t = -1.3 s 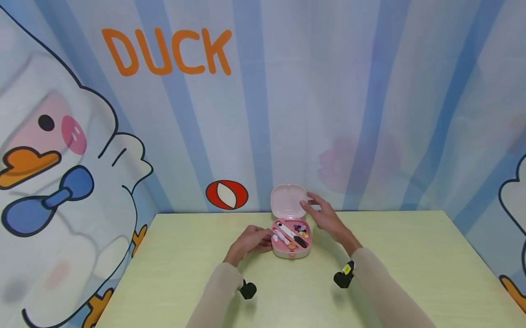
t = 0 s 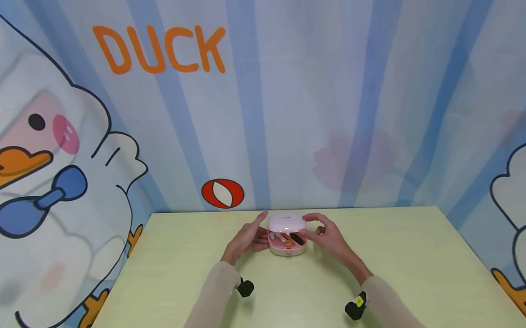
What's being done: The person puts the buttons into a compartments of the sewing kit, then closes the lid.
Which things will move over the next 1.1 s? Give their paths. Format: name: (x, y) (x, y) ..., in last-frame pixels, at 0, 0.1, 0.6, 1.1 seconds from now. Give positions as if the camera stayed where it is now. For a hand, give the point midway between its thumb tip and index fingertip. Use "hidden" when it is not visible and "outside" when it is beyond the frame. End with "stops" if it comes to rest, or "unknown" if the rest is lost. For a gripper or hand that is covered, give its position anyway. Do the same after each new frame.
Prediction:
right hand: (298, 221) (298, 224) (297, 232) (292, 227)

